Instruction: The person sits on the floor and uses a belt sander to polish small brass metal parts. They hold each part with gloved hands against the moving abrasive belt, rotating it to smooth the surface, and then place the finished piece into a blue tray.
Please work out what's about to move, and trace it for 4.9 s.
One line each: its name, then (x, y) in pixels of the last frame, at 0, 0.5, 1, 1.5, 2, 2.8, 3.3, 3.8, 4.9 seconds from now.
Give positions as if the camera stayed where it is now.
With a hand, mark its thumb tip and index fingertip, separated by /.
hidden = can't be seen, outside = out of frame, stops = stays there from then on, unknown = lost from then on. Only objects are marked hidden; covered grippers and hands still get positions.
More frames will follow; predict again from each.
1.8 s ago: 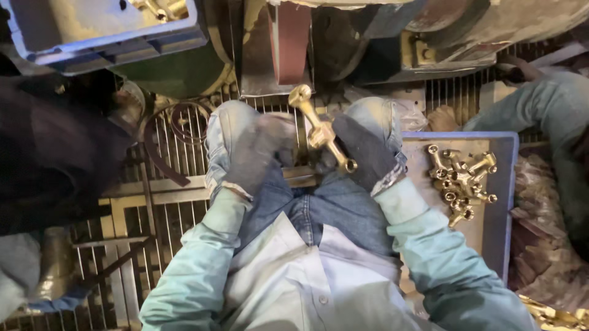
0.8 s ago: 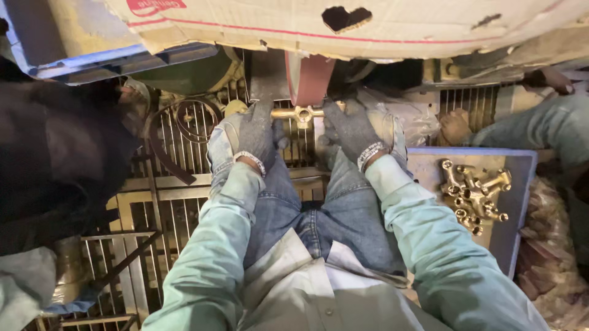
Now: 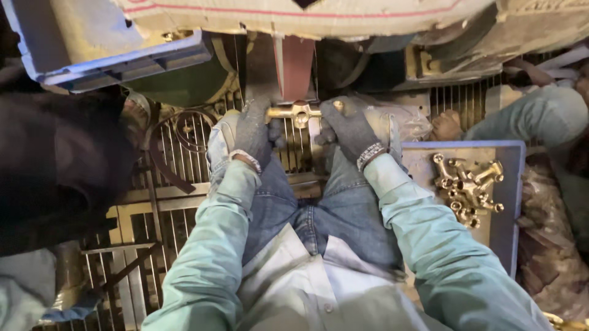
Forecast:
brass cross-shaped faucet body: (300, 112) (303, 114) (298, 114) (293, 118) (193, 90) (138, 40) stops
brass cross-shaped faucet body: hidden hidden hidden hidden hidden hidden (481, 198) (510, 164) (314, 105)
left hand: (265, 100)/(271, 106) (264, 97)/(274, 107) (262, 95)/(267, 107) (255, 101)/(262, 106) (158, 75)/(144, 66) (293, 133)/(303, 140) (300, 132)/(307, 138) (296, 129)/(303, 146) (271, 94)/(280, 105)
right hand: (325, 108)/(323, 111) (319, 115)/(318, 121) (322, 109)/(317, 115) (315, 121)/(316, 122) (307, 183)/(309, 165) (484, 192)/(525, 195) (469, 199)/(484, 207) (527, 176)/(540, 173) (351, 100)/(343, 104)

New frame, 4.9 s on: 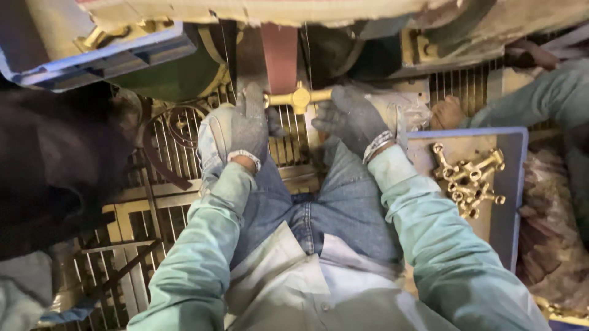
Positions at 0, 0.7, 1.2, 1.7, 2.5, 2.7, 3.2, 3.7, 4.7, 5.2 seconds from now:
brass cross-shaped faucet body: (300, 97) (310, 105) (309, 99) (279, 113) (269, 112) (274, 116) (302, 107) (299, 104) (306, 101) (310, 99)
left hand: (254, 88)/(265, 99) (280, 104)/(290, 105) (301, 103)/(307, 108) (242, 117)/(251, 116) (268, 111)/(255, 109) (264, 118)/(256, 120) (292, 115)/(277, 102) (270, 93)/(277, 90) (259, 91)/(272, 99) (275, 99)/(278, 95)
right hand: (339, 91)/(331, 96) (333, 101)/(337, 96) (332, 88)/(339, 85) (322, 100)/(315, 98) (271, 128)/(284, 121) (269, 136)/(271, 127) (339, 104)/(333, 108) (330, 100)/(329, 102) (332, 107)/(329, 101) (344, 85)/(336, 94)

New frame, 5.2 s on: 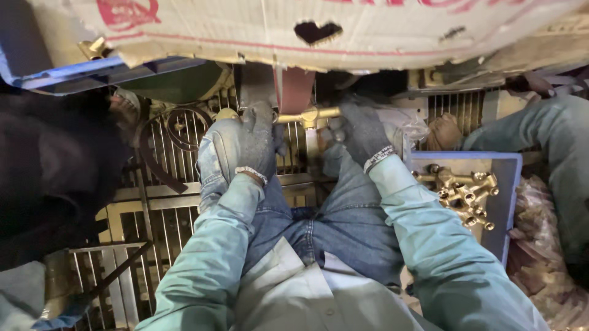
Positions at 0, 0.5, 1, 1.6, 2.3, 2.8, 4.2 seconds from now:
brass cross-shaped faucet body: (309, 116) (288, 140) (277, 121) (275, 116) (276, 117) (317, 148) (303, 114)
left hand: (275, 115)/(278, 112) (254, 140)/(251, 128) (250, 121)/(248, 117) (239, 104)/(244, 111) (240, 103)/(243, 111) (271, 167)/(278, 154) (262, 106)/(271, 111)
right hand: (342, 103)/(334, 111) (329, 125)/(316, 130) (294, 138)/(293, 125) (310, 132)/(306, 125) (314, 132)/(309, 126) (302, 192)/(313, 158) (337, 106)/(333, 106)

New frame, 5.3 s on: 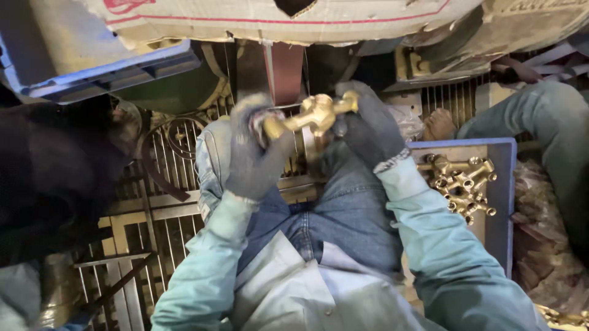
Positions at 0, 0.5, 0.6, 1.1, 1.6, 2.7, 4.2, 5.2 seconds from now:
brass cross-shaped faucet body: (318, 113) (283, 127) (283, 130) (280, 122) (277, 120) (314, 154) (304, 124) (297, 130)
left hand: (284, 132)/(266, 103) (247, 137)/(248, 131) (249, 135)/(250, 133) (250, 120)/(250, 121) (241, 109)/(249, 124) (292, 170)/(291, 149) (296, 127)/(297, 135) (257, 117)/(272, 134)
right hand: (341, 117)/(341, 96) (319, 109)/(310, 119) (316, 107)/(304, 120) (296, 141)/(310, 139) (312, 144)/(311, 133) (320, 171)/(321, 146) (315, 131)/(312, 114) (323, 123)/(321, 126)

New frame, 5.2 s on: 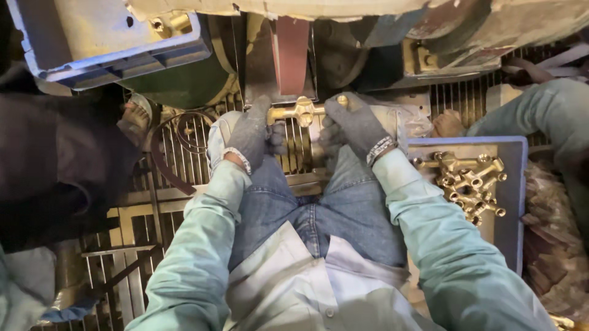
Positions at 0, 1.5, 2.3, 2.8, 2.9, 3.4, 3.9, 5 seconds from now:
brass cross-shaped faucet body: (304, 111) (301, 108) (300, 103) (294, 100) (293, 99) (292, 104) (280, 150) hidden
left hand: (265, 97)/(279, 115) (262, 90)/(271, 101) (261, 84)/(273, 100) (257, 81)/(268, 98) (256, 82)/(268, 98) (253, 86)/(265, 99) (242, 105)/(251, 93) (298, 135)/(304, 132)
right hand: (330, 105)/(329, 108) (323, 101)/(324, 107) (318, 93)/(321, 111) (315, 92)/(318, 105) (316, 92)/(319, 104) (314, 97)/(317, 105) (291, 193)/(298, 163) (474, 145)/(497, 132)

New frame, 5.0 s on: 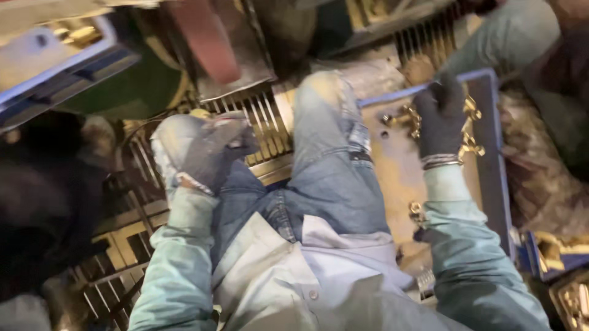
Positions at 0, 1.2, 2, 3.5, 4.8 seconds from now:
brass cross-shaped faucet body: (408, 118) (412, 111) (238, 116) (254, 87) (231, 97)
left hand: (235, 126)/(244, 121) (239, 101)/(250, 113) (186, 122)/(212, 131) (215, 87)/(232, 92) (193, 106)/(205, 103)
right hand: (423, 93)/(441, 73) (397, 112)/(391, 119) (289, 96)/(270, 92) (284, 74)/(283, 78) (272, 78)/(268, 77)

